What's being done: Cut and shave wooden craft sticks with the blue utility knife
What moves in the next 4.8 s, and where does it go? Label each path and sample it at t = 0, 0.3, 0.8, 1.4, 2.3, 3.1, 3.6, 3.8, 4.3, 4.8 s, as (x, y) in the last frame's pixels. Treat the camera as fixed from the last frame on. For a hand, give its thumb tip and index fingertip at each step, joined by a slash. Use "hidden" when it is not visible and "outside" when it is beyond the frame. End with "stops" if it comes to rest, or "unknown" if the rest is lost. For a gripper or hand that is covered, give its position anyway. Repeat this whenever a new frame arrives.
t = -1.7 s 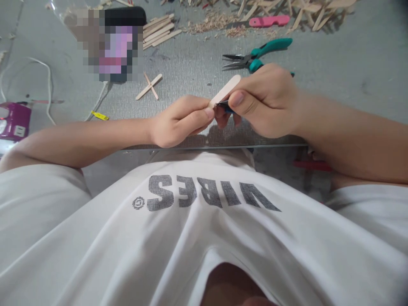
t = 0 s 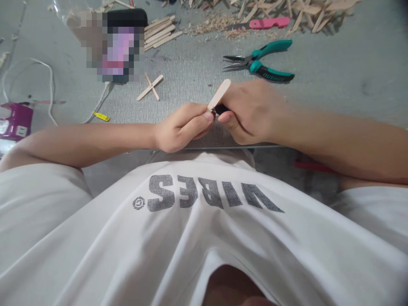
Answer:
blue utility knife: (223, 110) (229, 98) (225, 95) (222, 96) (222, 98) (227, 100) (228, 103) (229, 104) (228, 103) (223, 108)
wooden craft stick: (218, 95) (221, 80) (214, 76) (212, 79) (214, 83) (224, 87) (225, 91) (226, 90) (225, 89) (222, 92)
left hand: (220, 116)/(194, 133) (224, 102)/(196, 124) (219, 92)/(194, 113) (218, 97)/(196, 117) (224, 101)/(193, 122) (223, 110)/(192, 123) (225, 112)/(194, 127) (225, 111)/(193, 127) (225, 109)/(194, 126) (224, 115)/(191, 131)
right hand: (216, 119)/(202, 109) (214, 110)/(206, 97) (216, 106)/(204, 95) (214, 104)/(204, 94) (219, 105)/(204, 107) (230, 104)/(223, 117) (234, 107)/(219, 119) (235, 106)/(218, 114) (222, 118)/(210, 111) (214, 125)/(205, 113)

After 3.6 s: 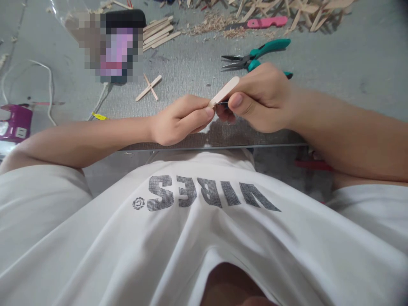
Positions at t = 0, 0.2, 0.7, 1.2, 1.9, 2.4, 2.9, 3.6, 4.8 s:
blue utility knife: (226, 104) (227, 105) (227, 103) (222, 108) (232, 96) (245, 84) (250, 82) (248, 81) (237, 122)
wooden craft stick: (223, 92) (224, 91) (222, 90) (219, 92) (212, 72) (218, 78) (226, 80) (225, 74) (209, 90)
left hand: (223, 112)/(192, 127) (223, 112)/(192, 127) (223, 109)/(192, 126) (222, 116)/(190, 131) (217, 94)/(191, 117) (220, 90)/(197, 117) (222, 103)/(213, 114) (216, 120)/(207, 112) (203, 96)/(191, 104)
right hand: (232, 108)/(218, 119) (232, 106)/(217, 114) (220, 118)/(208, 111) (213, 125)/(204, 113) (219, 110)/(210, 98) (210, 96)/(217, 96) (218, 96)/(220, 99) (217, 95)/(229, 88) (222, 140)/(212, 145)

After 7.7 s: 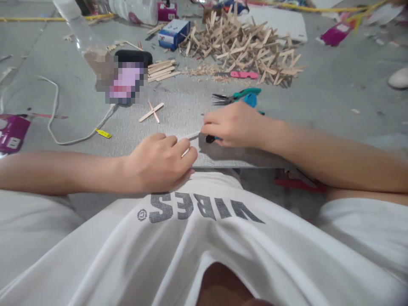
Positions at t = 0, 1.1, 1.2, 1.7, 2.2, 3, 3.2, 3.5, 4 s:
blue utility knife: hidden (240, 115) (252, 118) (247, 136) (248, 141) (245, 144) stops
wooden craft stick: (186, 152) (199, 149) (198, 149) (198, 149) (198, 148) (195, 146) stops
left hand: (188, 163)/(182, 159) (183, 153)/(190, 147) (181, 155)/(191, 146) (180, 153)/(193, 142) (181, 155)/(195, 143) (183, 155)/(190, 144) (182, 155)/(190, 145) (184, 156)/(190, 145) (183, 152)/(187, 145)

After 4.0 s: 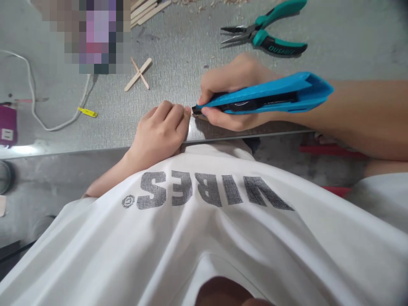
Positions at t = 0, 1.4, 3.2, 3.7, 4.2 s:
blue utility knife: (265, 96) (267, 86) (263, 100) (266, 86) hidden
right hand: (207, 111)/(206, 107) (205, 110)/(206, 99) stops

